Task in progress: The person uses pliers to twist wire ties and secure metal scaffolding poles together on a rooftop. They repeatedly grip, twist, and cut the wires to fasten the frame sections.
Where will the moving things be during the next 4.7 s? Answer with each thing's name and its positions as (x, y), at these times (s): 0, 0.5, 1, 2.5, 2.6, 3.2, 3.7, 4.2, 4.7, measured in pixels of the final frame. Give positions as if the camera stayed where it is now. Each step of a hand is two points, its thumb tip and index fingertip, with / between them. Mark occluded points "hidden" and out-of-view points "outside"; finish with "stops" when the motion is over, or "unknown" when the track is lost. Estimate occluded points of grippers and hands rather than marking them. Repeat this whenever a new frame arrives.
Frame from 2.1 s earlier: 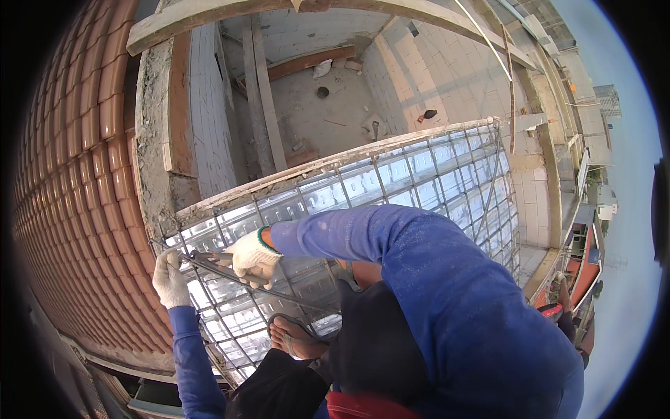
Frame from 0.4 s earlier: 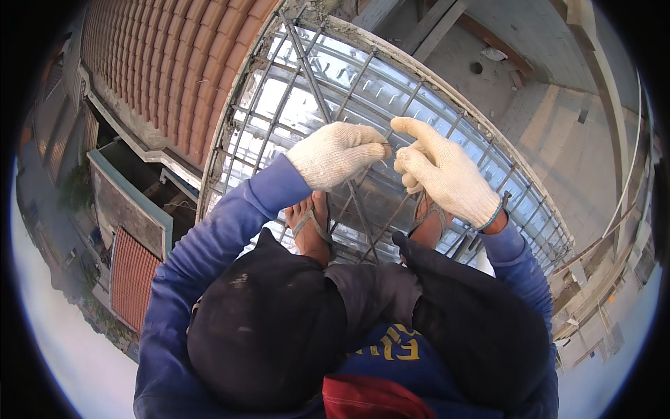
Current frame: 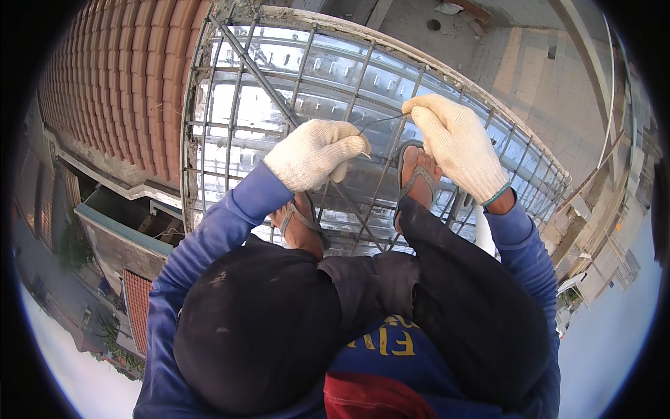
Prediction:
thin dark tie wire: (383, 119) (487, 160) (501, 180) hidden hidden hidden hidden hidden hidden
left hand: (364, 143)/(362, 154) (465, 159)/(471, 143) (330, 194)/(342, 186) (343, 183)/(331, 196) (343, 183)/(331, 196) (352, 180)/(342, 191) (458, 129)/(448, 111) (410, 88)/(421, 79) (393, 61)/(402, 60)
right hand: (419, 116)/(413, 114) (505, 187)/(501, 170) (508, 193)/(504, 183) (427, 187)/(427, 180) (426, 187)/(426, 180) (429, 180)/(428, 170) (469, 158)/(456, 146) (455, 122)/(448, 125) (451, 98)/(437, 89)

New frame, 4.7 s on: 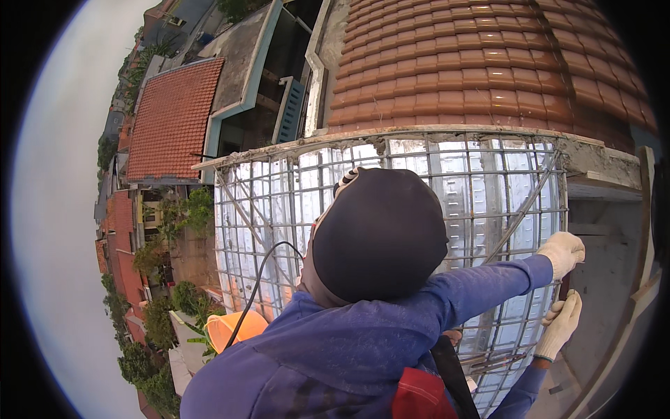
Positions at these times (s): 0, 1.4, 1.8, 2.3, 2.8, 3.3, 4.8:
thin dark tie wire: hidden (485, 261) (484, 255) (481, 254) (475, 261) (470, 264) (507, 291)
left hand: (579, 257)/(576, 261) (487, 244)/(484, 244) (477, 246)/(470, 245) (474, 251)/(472, 253) (485, 252)/(478, 249) (494, 239)/(479, 254) (486, 248)/(488, 252)
right hand: (571, 294)/(566, 288) (492, 276)/(489, 268) (491, 267)/(489, 267) (485, 261)/(478, 260) (482, 258)/(479, 263) (483, 257)/(476, 263) (484, 257)/(482, 262)

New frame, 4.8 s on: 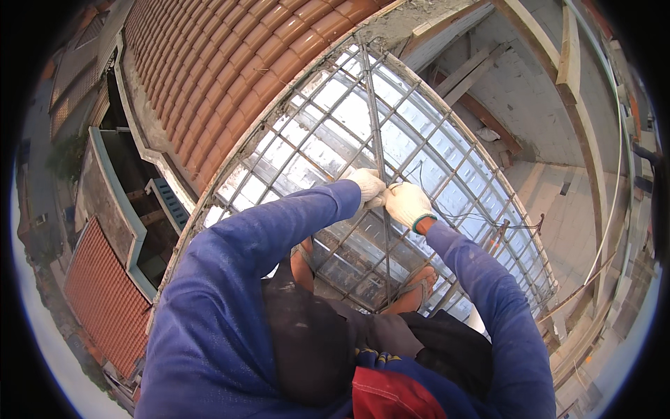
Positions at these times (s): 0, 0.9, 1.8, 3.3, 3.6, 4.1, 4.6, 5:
pliers with orange and dark handles: (495, 239) (495, 239) (454, 275) (412, 201) (410, 212) (412, 210) (414, 208) (418, 193)
thin dark tie wire: (434, 199) (459, 197) (451, 183) (435, 187) (439, 201) (444, 206) (451, 201) (451, 173)
left hand: (381, 185)/(386, 186) (377, 187)/(380, 188) (389, 189)/(391, 190) (393, 188)/(396, 191) (395, 188)/(398, 188) (394, 188)/(396, 189) (395, 190)/(397, 195) (393, 190)/(394, 197)
right hand: (386, 194)/(391, 197) (480, 261)/(490, 261) (459, 283)/(459, 276) (431, 216)/(437, 194) (416, 219)/(432, 230) (430, 233)/(438, 236) (427, 214)/(434, 235) (445, 203)/(441, 188)

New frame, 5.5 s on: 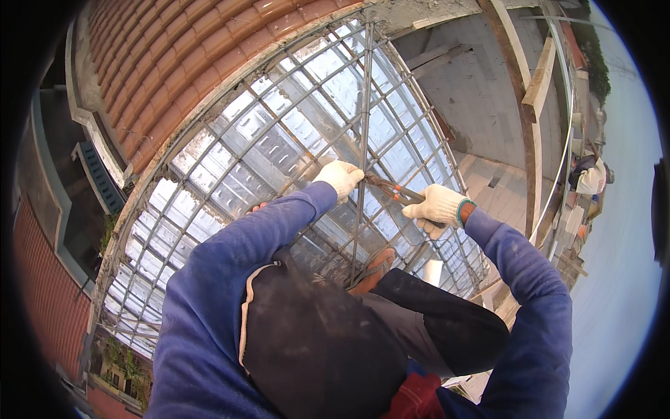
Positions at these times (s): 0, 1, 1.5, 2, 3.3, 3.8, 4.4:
pliers with orange and dark handles: (400, 193) (398, 194) (397, 197) (400, 199) (392, 244) (399, 237) (411, 235)
thin dark tie wire: (410, 194) (399, 194) (392, 224) hidden (432, 147) (422, 194) (427, 106)
left hand: (361, 175)/(359, 178) (359, 173)/(357, 177) (361, 174)/(358, 178) (388, 236)/(416, 220) (412, 167)/(413, 167) (410, 192)/(411, 186) (421, 121)/(415, 121)
right hand: (407, 213)/(417, 210) (412, 216)/(421, 204) (402, 208)/(409, 219) (402, 234)/(408, 221) (407, 265)/(400, 248) (406, 262)/(398, 249) (413, 254)/(412, 238)

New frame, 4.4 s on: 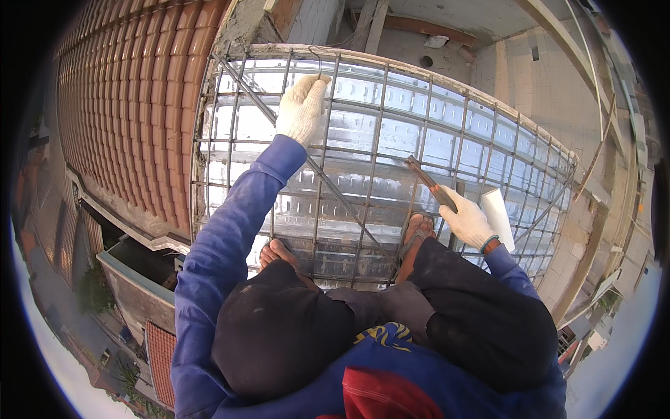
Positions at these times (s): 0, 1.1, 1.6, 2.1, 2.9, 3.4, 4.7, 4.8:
pliers with orange and dark handles: (432, 186) hidden (451, 162) stops
thin dark tie wire: (318, 63) (383, 153) (366, 169) (376, 171) (367, 224) (364, 225) (364, 239) (364, 238)
left hand: (323, 83)/(328, 84) (351, 160)/(350, 152) (342, 182)/(343, 184) (364, 167)/(346, 163) (351, 233)/(351, 226) (357, 233)/(351, 238) (364, 236)/(369, 240) (362, 237)/(368, 240)
right hand: (444, 207)/(440, 187) (412, 163)/(415, 154) (390, 175)/(383, 177) (399, 179)/(394, 178) (384, 225)/(377, 228) (380, 224)/(369, 229) (365, 229)/(372, 232) (365, 229)/(372, 233)

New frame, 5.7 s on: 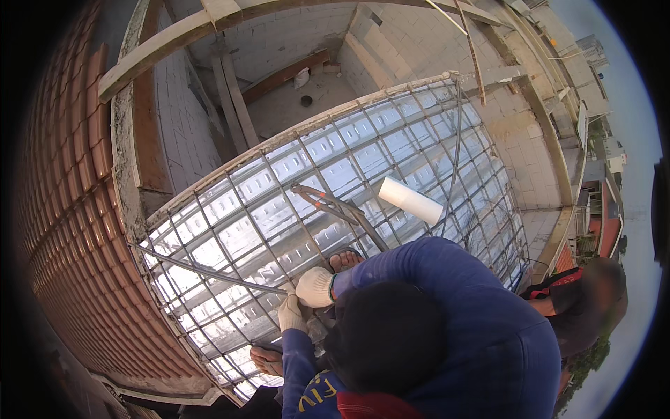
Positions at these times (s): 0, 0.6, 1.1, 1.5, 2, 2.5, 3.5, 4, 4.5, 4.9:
pliers with orange and dark handles: (322, 201) (322, 201) (322, 201) (323, 201) (330, 187) (296, 274) (310, 282) (314, 305) (311, 298) (298, 294)
thin dark tie wire: (293, 292) (292, 284) (330, 232) hidden hidden hidden hidden hidden hidden (309, 211)
left hand: (296, 292)/(300, 295) (284, 288)/(297, 294) (286, 285)/(298, 294) (284, 285)/(297, 291) (292, 281)/(300, 287) (304, 281)/(311, 284) (307, 275)/(313, 279) stops
right hand: (306, 300)/(312, 295) (304, 289)/(310, 291) (374, 184)/(374, 183) (337, 224)/(340, 200) (336, 205)/(339, 204) (340, 249)/(316, 247) (337, 265)/(326, 265) (341, 302)/(353, 293) (333, 291)/(344, 286) (332, 276)/(315, 268)

